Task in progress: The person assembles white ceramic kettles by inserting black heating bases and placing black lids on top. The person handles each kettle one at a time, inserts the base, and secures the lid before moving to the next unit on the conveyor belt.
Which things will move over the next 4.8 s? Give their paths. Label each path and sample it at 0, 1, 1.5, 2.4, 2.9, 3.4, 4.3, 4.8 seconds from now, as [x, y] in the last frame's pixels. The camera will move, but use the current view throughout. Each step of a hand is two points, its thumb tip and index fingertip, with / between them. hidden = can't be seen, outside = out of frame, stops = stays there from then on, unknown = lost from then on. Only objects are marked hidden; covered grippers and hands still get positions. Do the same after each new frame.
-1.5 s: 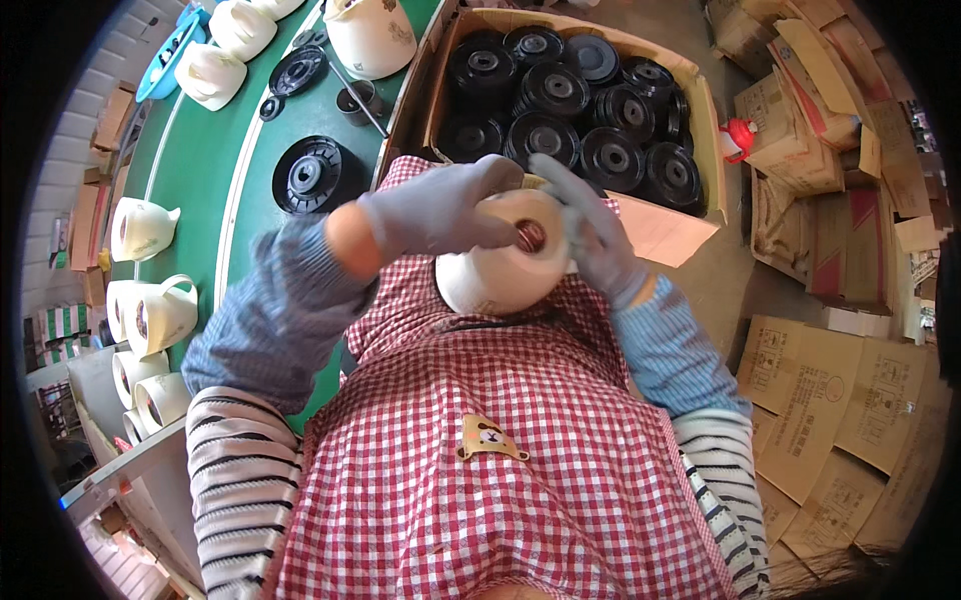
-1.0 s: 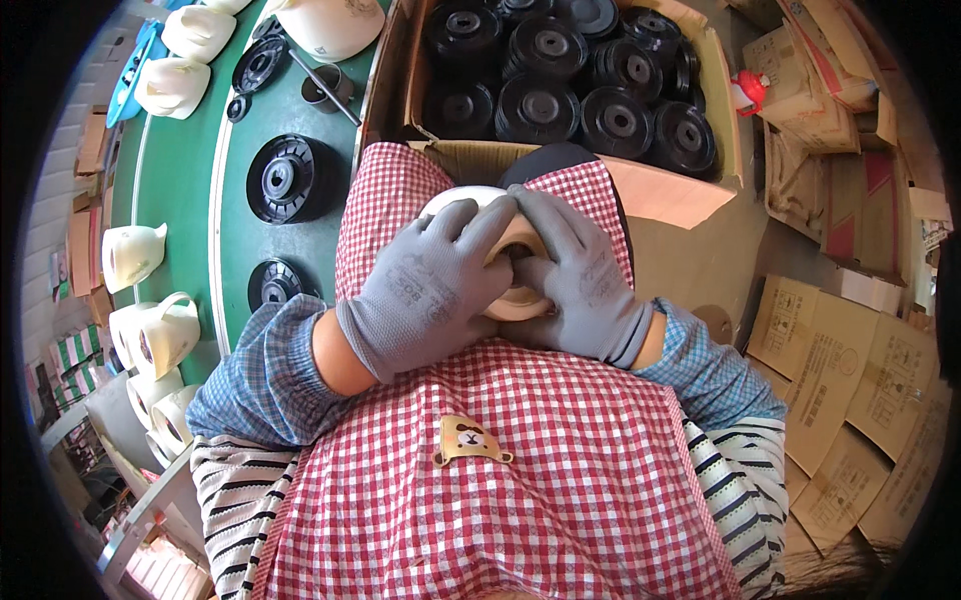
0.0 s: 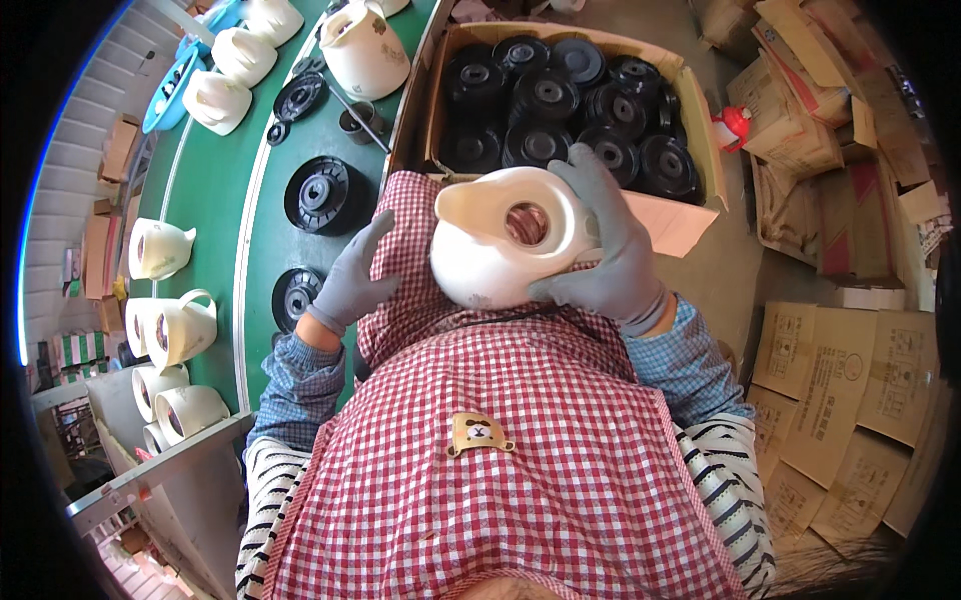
white kettle with leaf print: [508, 240] [484, 245] [482, 232] [496, 160] [209, 152] [205, 134] stops
white kettle with leaf print: [159, 247] [159, 247] [159, 247] [159, 247] [159, 247] [159, 247] [316, 170] [335, 298]
left hand: [403, 281]/[388, 210] [530, 195]/[533, 197] [503, 201]/[511, 194] [403, 215]/[427, 235] [202, 187]/[208, 184] [187, 161]/[161, 180] [282, 247]/[257, 223] [315, 302]/[313, 271]
right hand: [532, 291]/[573, 153] [469, 298]/[431, 257] [509, 290]/[453, 246] [541, 110]/[529, 76] [466, 146]/[458, 124] [523, 170]/[516, 152] [288, 130]/[294, 125] [272, 245]/[268, 232]

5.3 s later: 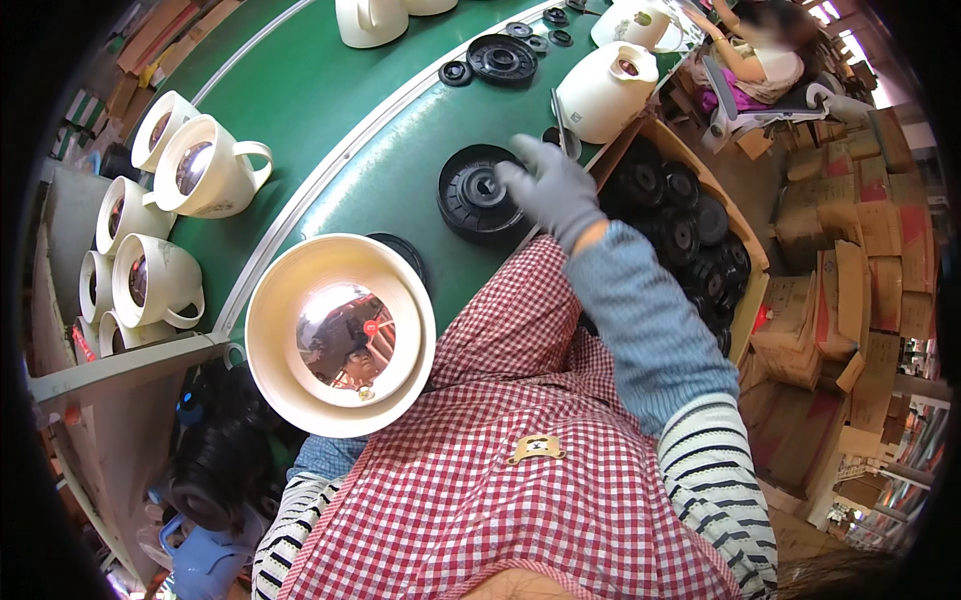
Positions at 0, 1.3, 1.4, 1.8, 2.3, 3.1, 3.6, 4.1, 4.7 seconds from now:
white kettle with leaf print: [341, 334] [455, 258] [469, 260] [530, 310] [544, 325] [537, 328] [551, 319] [559, 288] [562, 291]
round black kettle base: hidden [629, 404] [691, 371] [661, 359] [661, 371] [668, 390] [671, 380] [684, 340] hidden
left hand: [381, 306]/[387, 272] [473, 280]/[491, 245] [492, 280]/[510, 247] [544, 306]/[563, 276] [553, 318]/[572, 289] [544, 301]/[561, 253] [542, 293]/[550, 266] [547, 285]/[554, 264] [545, 265]/[550, 243]
right hand: [495, 176]/[509, 152] [677, 419]/[598, 345] [713, 420]/[675, 315] [648, 421]/[679, 307] [637, 432]/[673, 327] [649, 431]/[691, 331] [650, 377]/[673, 309] [689, 346]/[694, 279] [677, 325]/[661, 282]

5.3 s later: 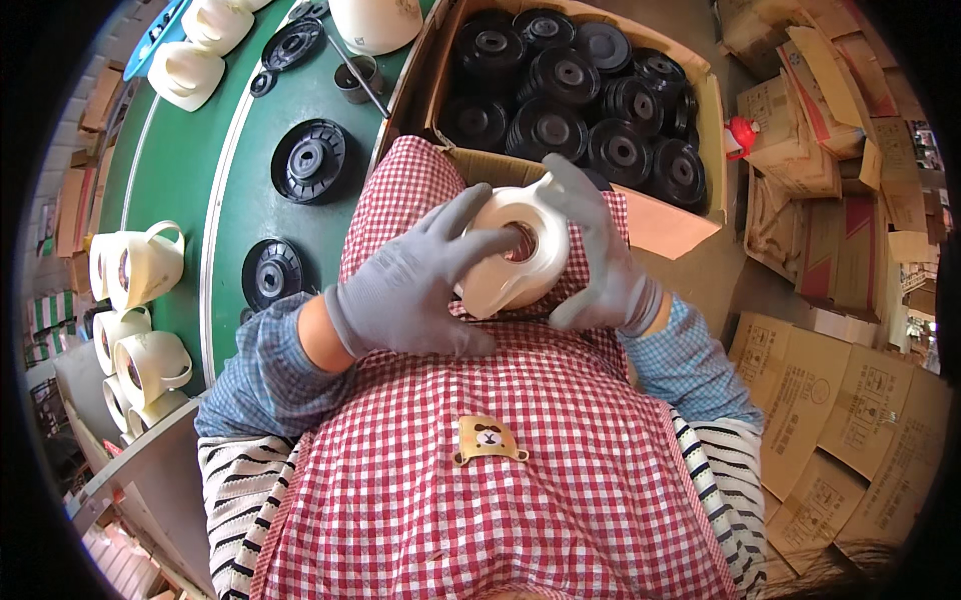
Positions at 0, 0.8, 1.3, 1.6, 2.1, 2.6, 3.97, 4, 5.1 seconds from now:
white kettle with leaf print: [510, 252] [506, 234] [521, 240] [514, 241] [523, 227] [499, 257] [479, 248] [477, 250] [544, 162]
round black kettle base: hidden hidden hidden hidden [434, 254] [494, 244] [474, 257] [473, 260] [601, 143]
left hand: [483, 331]/[512, 232] [479, 277]/[514, 236] [509, 297]/[523, 236] [494, 287]/[506, 250] [413, 290]/[408, 144] [500, 195]/[520, 181] [508, 195]/[508, 194] [514, 196]/[508, 194] [416, 202]/[439, 248]
right hand: [544, 320]/[538, 198] [533, 281]/[529, 184] [533, 296]/[531, 242] [516, 292]/[522, 256] [620, 200]/[567, 173] [527, 294]/[493, 207] [494, 313]/[448, 260] [484, 315]/[442, 264] [628, 122]/[616, 110]

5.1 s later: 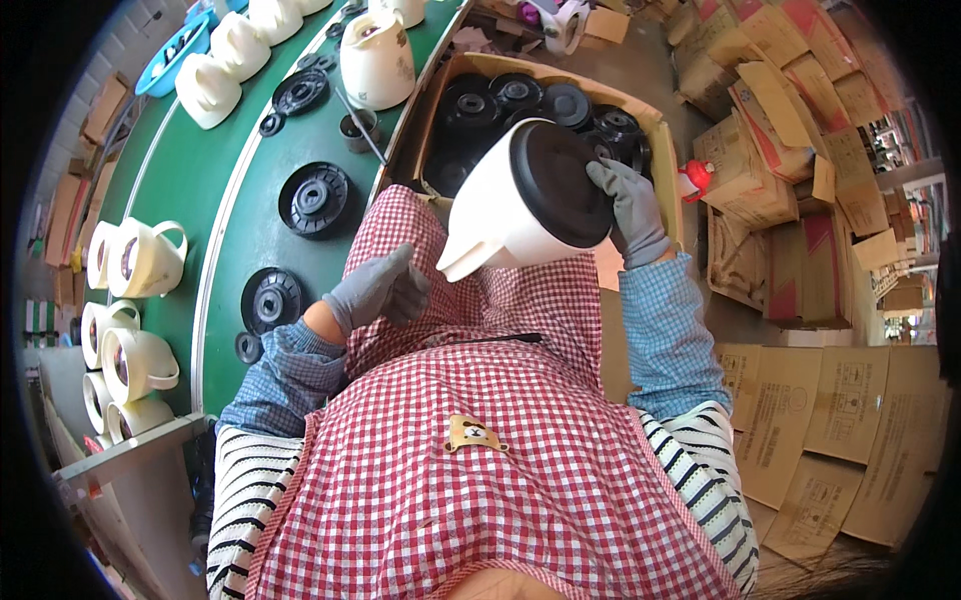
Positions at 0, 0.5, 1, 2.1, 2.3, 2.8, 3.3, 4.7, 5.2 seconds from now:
white kettle with leaf print: [518, 202] [465, 194] [205, 139] [178, 127] stops
white kettle with leaf print: [146, 259] [146, 259] [146, 259] [134, 251] [154, 220] [361, 200] [247, 321] [328, 244] [380, 261]
round black kettle base: [565, 184] [520, 186] hidden hidden hidden hidden hidden hidden hidden
round black kettle base: hidden hidden hidden hidden hidden hidden hidden [486, 289] [465, 223]
left hand: [407, 240]/[426, 284] [400, 248]/[436, 250] [200, 201]/[200, 193] [163, 272]/[147, 265] [186, 269]/[165, 255] [313, 272]/[319, 237] [252, 323]/[279, 286] [285, 249]/[339, 224] [341, 233]/[402, 222]
right hand: [586, 165]/[576, 157] [546, 149]/[530, 125] [493, 149]/[483, 145] [444, 180]/[434, 165] [351, 158]/[343, 127] [418, 127]/[388, 113] [274, 285]/[267, 253] [521, 302]/[441, 250] [492, 292]/[460, 159]

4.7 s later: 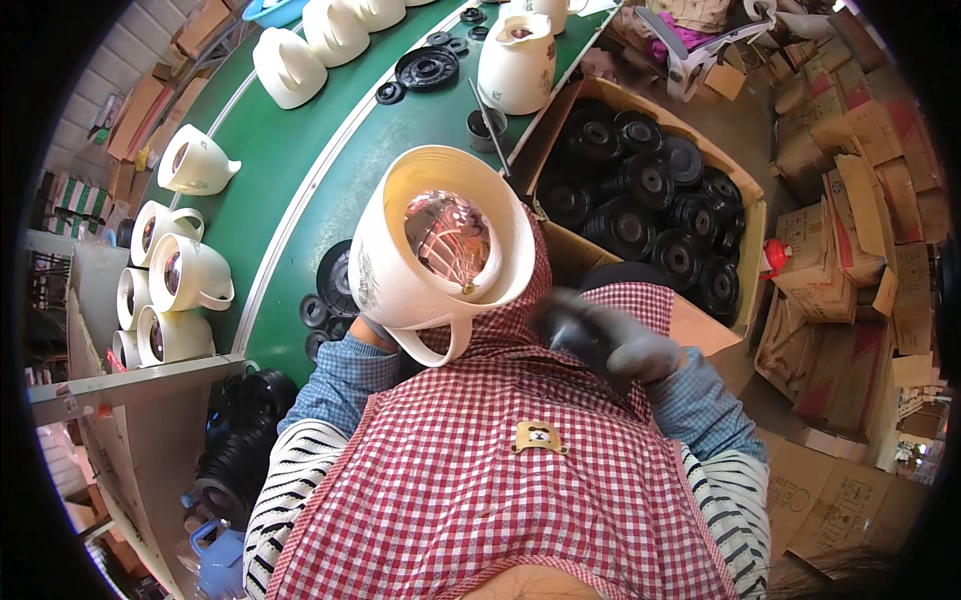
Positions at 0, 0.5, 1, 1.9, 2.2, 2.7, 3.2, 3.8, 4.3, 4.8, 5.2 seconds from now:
white kettle with leaf print: [440, 243] [499, 284] [511, 294] [529, 278] [501, 267] [499, 271] [533, 276] [544, 272] [577, 329] [597, 317] [584, 323]
round black kettle base: [589, 339] [607, 287] [617, 299] [649, 284] [601, 266] [586, 276] [659, 307] [670, 297] hidden hidden hidden
left hand: [388, 230]/[449, 222] [449, 231]/[512, 239] [457, 227]/[524, 244] [430, 209]/[514, 223] [407, 210]/[481, 219] [433, 205]/[509, 228] [429, 190]/[503, 217] [413, 190]/[491, 213] [562, 313]/[585, 260] [575, 364]/[594, 312] [569, 364]/[579, 328]
right hand: [621, 364]/[552, 285] [603, 351]/[604, 214] [598, 373]/[606, 245] [638, 347]/[633, 221] [726, 245]/[691, 170] [662, 343]/[682, 203] [613, 355]/[637, 237] [665, 312]/[642, 219] [616, 345]/[614, 265] [601, 366]/[607, 303] [579, 365]/[589, 337]

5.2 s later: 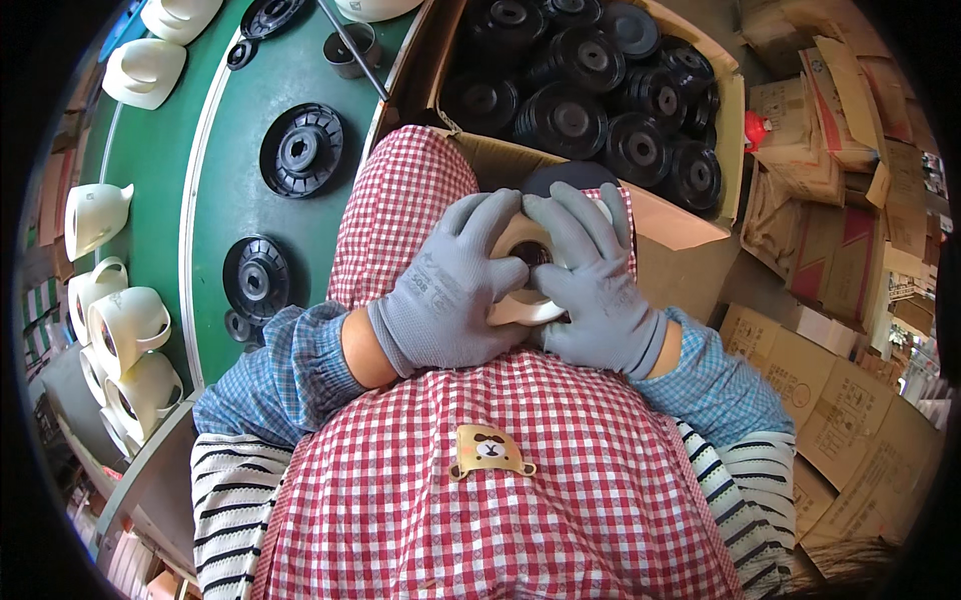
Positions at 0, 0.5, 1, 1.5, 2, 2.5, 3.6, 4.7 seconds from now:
white kettle with leaf print: [526, 267] [513, 251] [493, 168] [514, 256] [514, 228] [514, 228] [514, 228] [427, 179]
round black kettle base: hidden hidden hidden [524, 228] [535, 208] [535, 208] [501, 176] hidden
metal T-handle socket wrench: [351, 48] [351, 48] [351, 48] [351, 48] [405, 64] [540, 182] [529, 165] [427, 41]
left hand: [515, 324]/[518, 277] [434, 263]/[429, 206] [422, 224]/[445, 205] [354, 105]/[367, 73] [360, 66]/[359, 59] [489, 169]/[494, 147] [643, 304]/[624, 266] [351, 277]/[339, 250]
right hand: [529, 320]/[536, 282] [536, 307]/[529, 162] [603, 329]/[680, 243] [549, 227]/[543, 162] [558, 135]/[558, 42] [592, 195]/[570, 160] [531, 90]/[481, 113] [456, 37]/[458, 38]

